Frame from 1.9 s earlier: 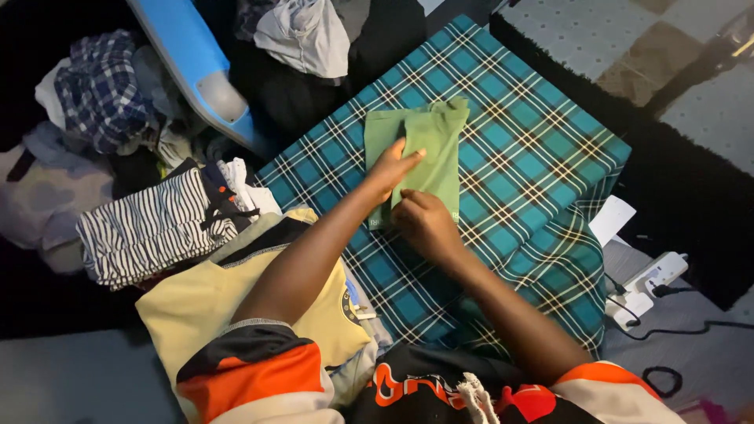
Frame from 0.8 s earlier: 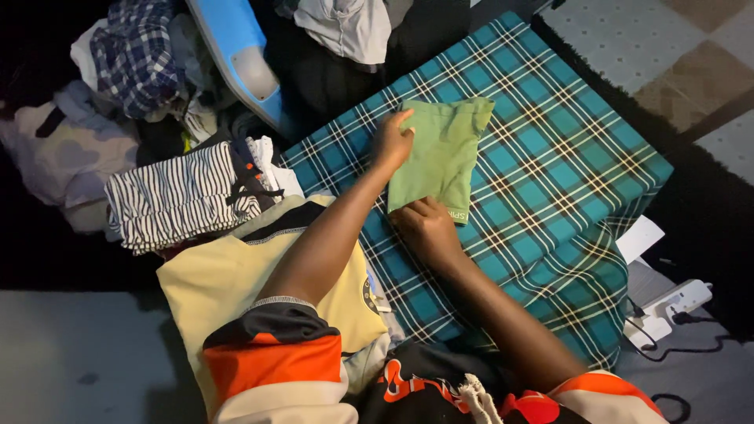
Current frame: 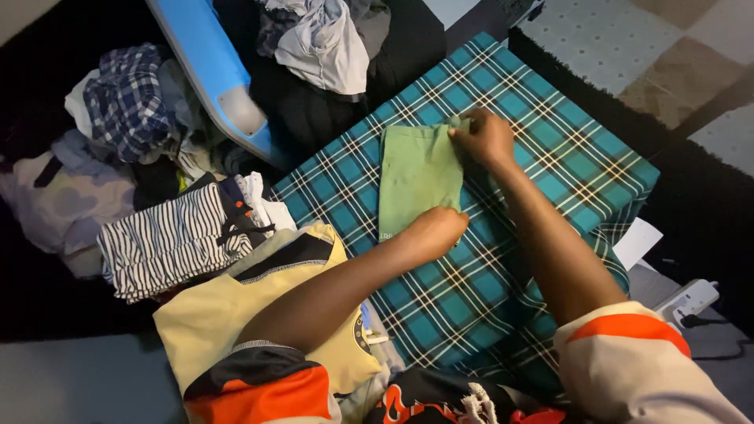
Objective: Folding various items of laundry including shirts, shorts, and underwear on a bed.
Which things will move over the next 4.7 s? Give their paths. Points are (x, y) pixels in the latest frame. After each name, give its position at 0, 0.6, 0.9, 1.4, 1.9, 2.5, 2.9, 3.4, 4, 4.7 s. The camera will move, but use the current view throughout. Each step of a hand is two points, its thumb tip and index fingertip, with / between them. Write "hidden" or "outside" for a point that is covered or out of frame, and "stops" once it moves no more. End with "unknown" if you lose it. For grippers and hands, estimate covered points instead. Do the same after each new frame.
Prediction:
green boxer briefs: (422, 177) (419, 172) (414, 180) (436, 180) (432, 189) (431, 191) (430, 199) (420, 179) (404, 168) (422, 177)
left hand: (452, 237)/(454, 228) (449, 260)/(450, 235) (451, 244)/(456, 233) (443, 236)/(443, 231) (399, 234)/(395, 225) (387, 238)/(390, 237) (397, 250)/(397, 244) (397, 183)/(391, 175) (387, 174)/(359, 159) (403, 219)/(394, 215)
right hand: (452, 133)/(466, 115) (426, 187)/(439, 144) (415, 157)/(420, 125) (403, 141)/(405, 130) (399, 135)/(404, 126) (398, 138)/(405, 129) (395, 147)/(395, 143) (395, 248)/(416, 202) (432, 316)/(445, 267) (443, 303)/(455, 262)

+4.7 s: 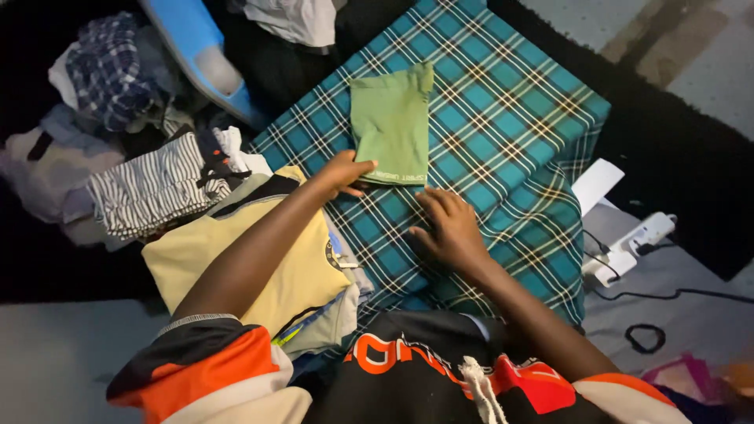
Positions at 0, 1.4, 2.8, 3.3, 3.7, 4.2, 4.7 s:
green boxer briefs: (392, 127) (413, 160) (416, 152) (422, 136) (421, 156) (357, 157) (123, 195)
left hand: (377, 167)/(370, 167) (390, 164)/(382, 165) (397, 207)/(400, 158) (393, 164)/(394, 145) (359, 124)/(386, 119) (327, 154)/(336, 140) (72, 206)/(82, 178)
right hand: (411, 232)/(419, 193) (431, 151)/(439, 117) (415, 159)/(436, 115) (421, 177)/(409, 153) (436, 152)/(429, 144) (442, 152)/(428, 148) (409, 177)/(412, 174)

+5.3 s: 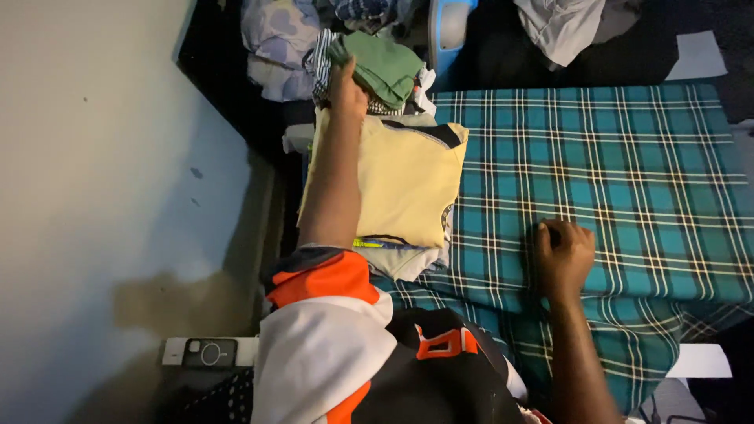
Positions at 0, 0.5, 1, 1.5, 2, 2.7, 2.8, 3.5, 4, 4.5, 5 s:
green boxer briefs: (379, 66) (362, 64) (382, 67) (373, 72) (326, 73) stops
grey patterned boxer shorts: (558, 27) (558, 27) (558, 27) (558, 27) (558, 27) outside outside outside (592, 155) (529, 197) (580, 195)
left hand: (349, 58)/(349, 50) (339, 56)/(319, 51) (365, 6)/outside (381, 62)/(351, 45) (443, 26)/outside (563, 73)/(562, 39) (548, 61)/(540, 33) outside outside (594, 239)/(598, 193) (626, 319)/(628, 327)
right hand: (541, 226)/(545, 225) (545, 225)/(549, 225) (545, 223)/(549, 223) (539, 222)/(543, 221) (539, 223)/(545, 220) (543, 226)/(547, 222) (545, 226)/(549, 222) (549, 231)/(554, 228) (563, 236)/(577, 227) (615, 200)/(599, 193) (601, 196)/(591, 183)

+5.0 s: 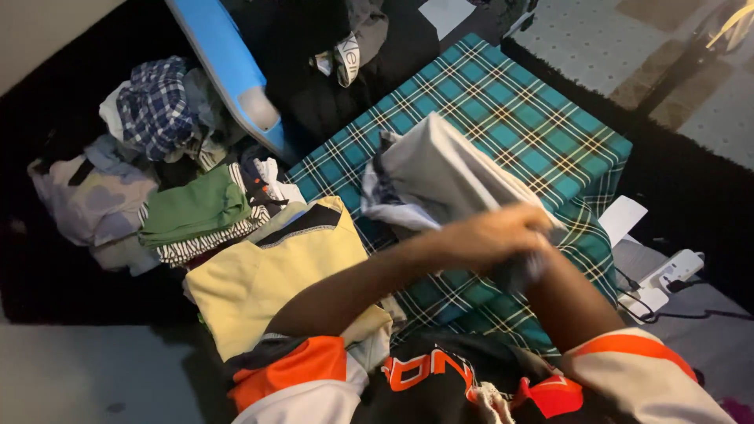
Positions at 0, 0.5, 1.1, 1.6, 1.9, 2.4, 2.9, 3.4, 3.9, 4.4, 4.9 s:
grey patterned boxer shorts: (445, 183) (488, 219) (432, 137) (499, 181) (512, 168) (523, 157) (467, 133) (460, 160) (446, 146) (443, 107) (435, 157)
left hand: (540, 249)/(547, 249) (473, 145)/(481, 151) (398, 118)/(375, 73) (504, 284)/(552, 226) (511, 302)/(582, 276) (420, 144)/(431, 136) (324, 86)/(356, 83) (386, 113)/(404, 117) (380, 102)/(393, 103) (359, 127)/(351, 126) (354, 170)/(352, 148)
right hand: (466, 156)/(454, 150) (463, 148)/(447, 132) (511, 131)/(511, 117) (469, 150)/(461, 131) (509, 116)/(493, 95) (531, 87)/(498, 79) (602, 104)/(588, 73) (544, 135)/(533, 106) (478, 164)/(485, 138) (587, 110)/(591, 86) (567, 159)/(559, 139)

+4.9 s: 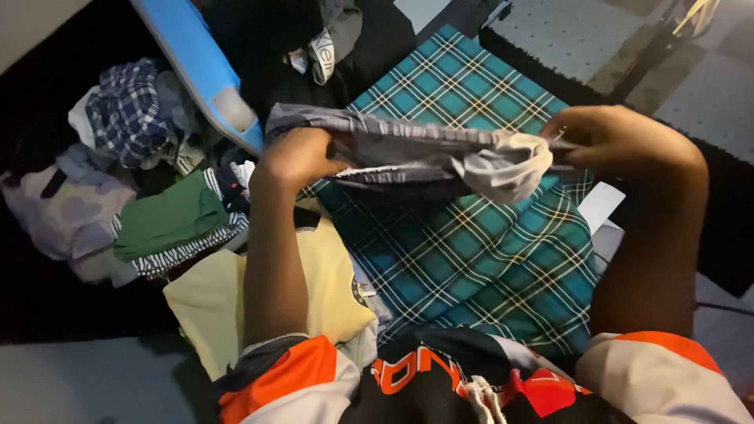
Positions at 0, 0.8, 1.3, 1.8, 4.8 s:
grey patterned boxer shorts: (424, 155) (398, 163) (401, 194) (473, 132) (505, 74)
left hand: (343, 170)/(341, 147) (385, 243)/(392, 228) (403, 190)/(409, 181) (452, 156)/(448, 146) unknown
right hand: (559, 153)/(551, 132) (343, 257)/(339, 240) (421, 143)/(425, 126) (555, 62)/(557, 25) (617, 122)/(615, 114)

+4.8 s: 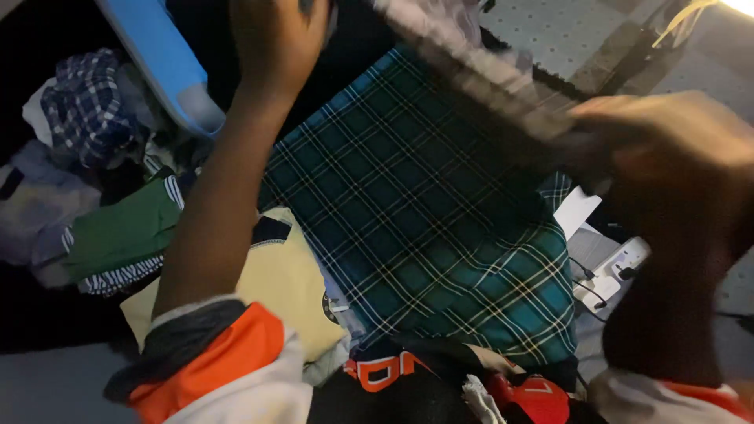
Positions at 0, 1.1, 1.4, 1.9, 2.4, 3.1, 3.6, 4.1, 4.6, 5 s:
grey patterned boxer shorts: (483, 77) (437, 139) (436, 136) (463, 164) (458, 198) (436, 172) (425, 172) (419, 164) (414, 166) (422, 152)
right hand: (590, 125)/(588, 118) (401, 220)/(420, 193) (488, 212)/(493, 190) (687, 197)/(678, 188) unknown

